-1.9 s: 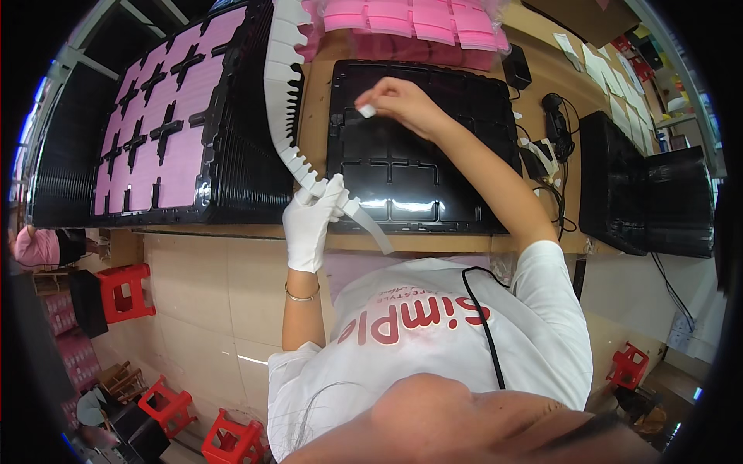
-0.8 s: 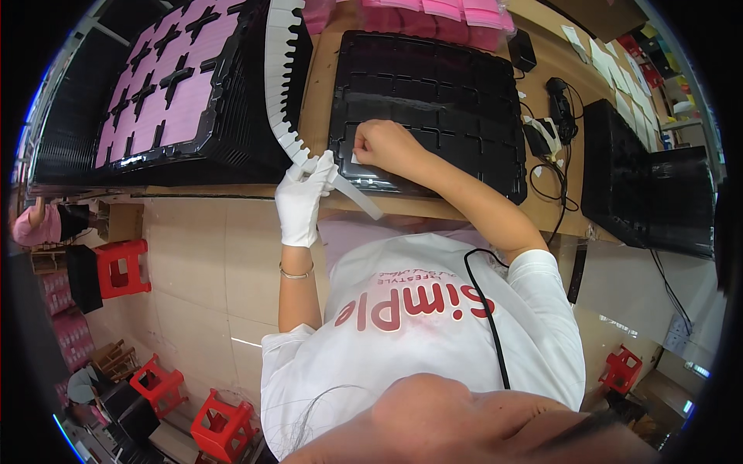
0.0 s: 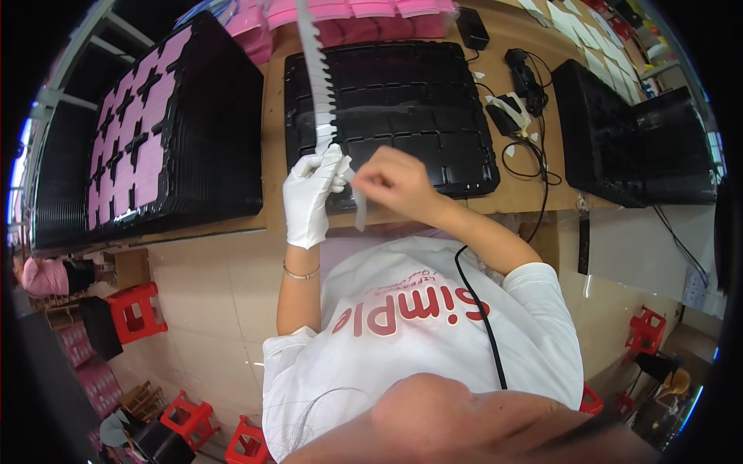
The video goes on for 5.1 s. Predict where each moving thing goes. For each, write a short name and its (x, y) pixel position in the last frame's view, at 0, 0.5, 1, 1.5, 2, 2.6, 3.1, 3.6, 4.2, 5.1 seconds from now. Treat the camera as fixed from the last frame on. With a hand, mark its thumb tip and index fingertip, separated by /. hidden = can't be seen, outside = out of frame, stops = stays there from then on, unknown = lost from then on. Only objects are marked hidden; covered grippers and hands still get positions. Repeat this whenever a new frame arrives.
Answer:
long white sticker strip: (322, 104) (281, 90) (289, 85) (364, 82) (345, 69) (322, 73) (311, 82) (306, 84) (299, 85) (287, 84)
small white adhesive tab: (349, 175) (440, 62) (438, 95) hidden hidden hidden hidden hidden hidden hidden
small white adhesive tab: hidden hidden hidden (401, 173) (464, 164) (467, 166) (464, 166) (500, 162) hidden hidden
left hand: (332, 152)/(336, 157) (325, 150)/(328, 155) (334, 154)/(334, 159) (388, 159)/(389, 162) (395, 159)/(392, 165) (374, 170)/(373, 173) (365, 175)/(364, 181) (357, 182)/(355, 186) (341, 213)/(338, 218) (372, 39)/(361, 43)
right hand: (359, 188)/(360, 184) (441, 59)/(446, 57) (445, 91)/(444, 91) (405, 185)/(411, 180) (468, 163)/(474, 160) (472, 171)/(475, 169) (469, 161)/(476, 159) (491, 144)/(480, 144) (494, 196)/(497, 190) (372, 4)/outside

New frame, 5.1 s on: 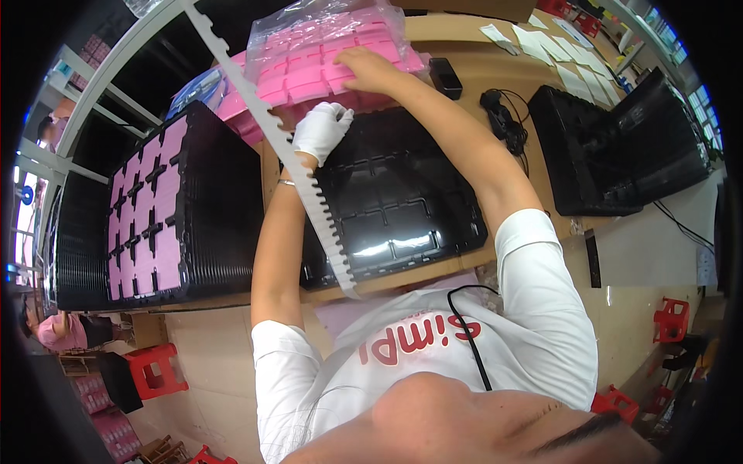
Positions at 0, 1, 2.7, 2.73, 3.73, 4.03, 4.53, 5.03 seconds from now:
black plastic tray: (389, 191) (389, 191) (389, 191) (389, 191) (375, 189) (376, 188) (157, 208) (148, 222)
pink foam sheet with cross cutouts: (325, 60) (316, 67) (377, 189) (377, 189) (375, 186) (375, 183) (155, 203) (142, 222)
left hand: (349, 113)/(340, 118) (349, 102)/(345, 105) (287, 198)/(274, 192) (288, 184)/(282, 184) (311, 262)/(302, 252) (299, 245)/(298, 249) (75, 278)/(58, 250) (100, 245)/(82, 242)
right hand: (343, 78)/(341, 68) (339, 55)/(342, 51) (455, 161)/(462, 142) (449, 145)/(456, 129) (472, 235)/(467, 209) (471, 220)/(477, 187) (502, 219)/(498, 177) (481, 211)/(477, 178)

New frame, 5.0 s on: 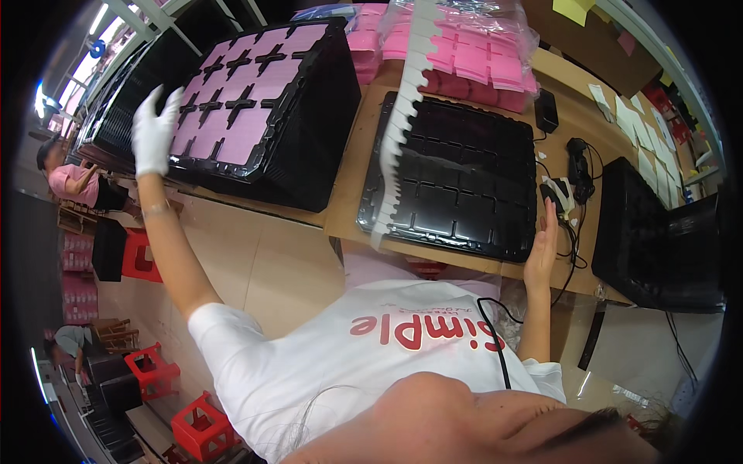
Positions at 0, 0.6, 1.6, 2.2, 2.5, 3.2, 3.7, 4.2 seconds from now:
long white sticker strip: (403, 114) (403, 114) (370, 105) (370, 113) (353, 118) (349, 138) (335, 140) (391, 128)
small white adhesive tab: hidden hidden (404, 114) (406, 130) hidden hidden hidden hidden
left hand: (178, 94)/(158, 85) (364, 180)/(350, 145) (389, 170)/(384, 177) (383, 170)/(380, 173) (381, 170)/(378, 173) (367, 194)/(363, 200) (368, 190)/(364, 196) (394, 182)/(390, 181)
right hand: (541, 229)/(548, 202) (492, 214)/(493, 191) (404, 113)/(406, 110) (412, 124)/(411, 123) (405, 198)/(403, 197) (389, 207)/(393, 202) (404, 205)/(405, 202) (403, 209)/(405, 206)

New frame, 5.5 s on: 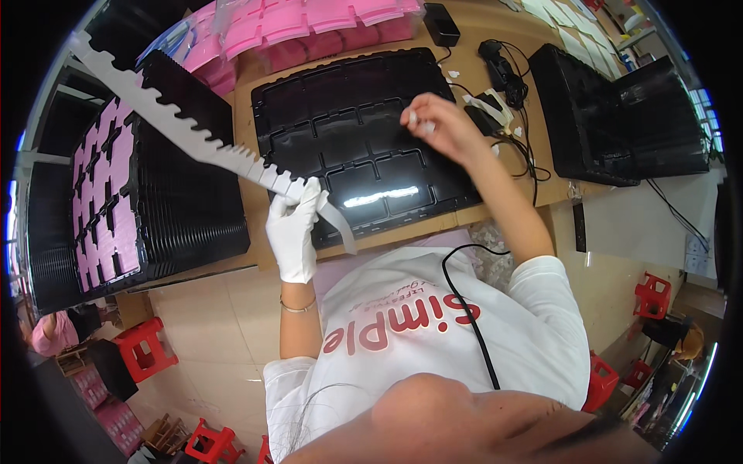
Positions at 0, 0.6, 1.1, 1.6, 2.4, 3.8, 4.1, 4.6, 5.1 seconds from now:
long white sticker strip: (203, 147) (315, 131) (310, 182) (330, 172) (170, 171) (254, 194) stops
pink foam sheet with cross cutouts: hidden hidden hidden hidden (306, 10) (341, 79) (367, 132) (366, 138) (363, 137)
small white adhesive tab: hidden (377, 205) (448, 175) hidden hidden hidden hidden hidden hidden
left hand: (312, 183)/(308, 188) (356, 174)/(351, 173) (354, 193)/(346, 193) (354, 192)/(346, 191) (351, 256)/(346, 256) (262, 134)/(264, 148) (295, 185)/(286, 187) (288, 196)/(273, 182) (272, 185)/(249, 174)
right hand: (420, 111)/(414, 109) (396, 210)/(399, 204) (454, 173)/(459, 168) (457, 197)/(460, 192) (422, 50)/(430, 46) (430, 96)/(431, 85) (456, 157)/(463, 141) (449, 166)/(459, 143) (445, 171)/(457, 135)

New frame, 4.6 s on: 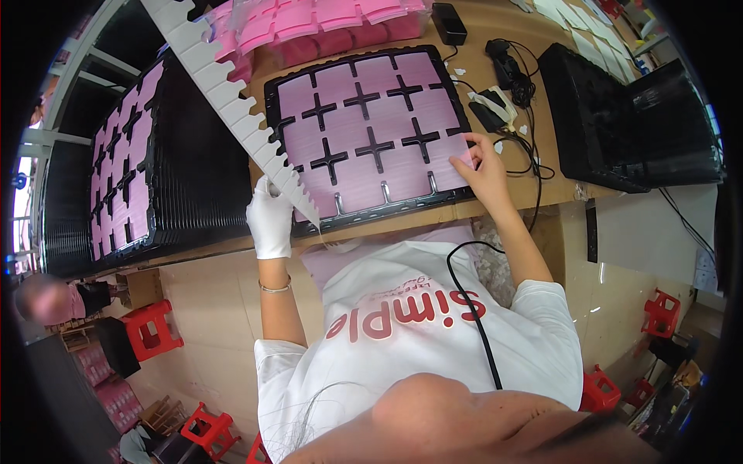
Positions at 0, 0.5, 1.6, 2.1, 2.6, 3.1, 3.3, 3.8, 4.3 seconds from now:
black plastic tray: (369, 135) (369, 135) (369, 135) (364, 132) (107, 153) (123, 171) (123, 171) (141, 152) (133, 164)
pink foam sheet with cross cutouts: (369, 130) (366, 128) (368, 130) (363, 123) (98, 158) (116, 172) (116, 172) (134, 152) (130, 166)
left hand: (294, 183)/(281, 169) (280, 171)/(258, 160) (305, 212)/(299, 199) (295, 190)/(274, 180) (63, 249)/(53, 235) (86, 228)/(71, 229) (148, 217)/(146, 194) (74, 179)/(71, 180) (139, 77)/(144, 78)
right hand: (452, 160)/(463, 138) (447, 165)/(460, 131) (467, 188)/(461, 174) (474, 167)/(480, 134) (495, 161)/(492, 128) (480, 164)/(476, 134) (476, 167)/(470, 137) (474, 163)/(465, 136) (485, 167)/(477, 140)

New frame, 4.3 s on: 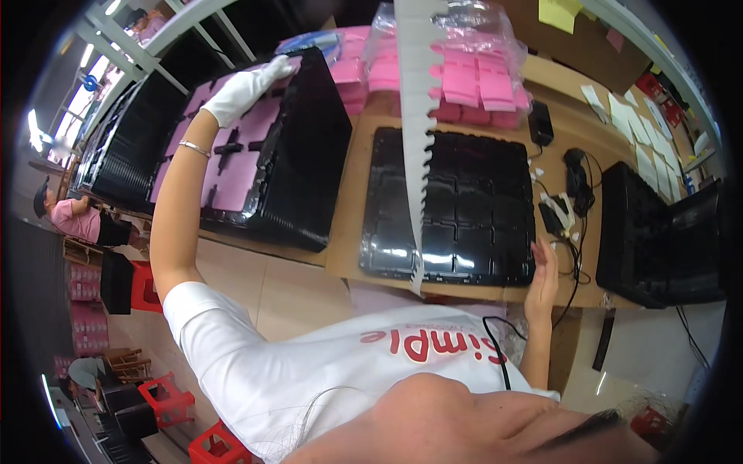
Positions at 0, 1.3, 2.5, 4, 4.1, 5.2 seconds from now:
long white sticker strip: (416, 133) (352, 177) (333, 166) (338, 170) (333, 171) (336, 194)
small white adhesive tab: hidden (411, 267) (400, 165) (400, 168) (407, 174) hidden
left hand: (271, 63)/(270, 65) (387, 232)/(389, 231) (381, 229)/(380, 223) (380, 232)/(379, 227) (377, 232)/(378, 226) (371, 254)/(365, 250)
right hand: (540, 261)/(538, 237) (419, 272)/(420, 266) (404, 160)/(405, 157) (402, 162)/(399, 160) (409, 164)/(404, 162) (391, 249)/(396, 245)

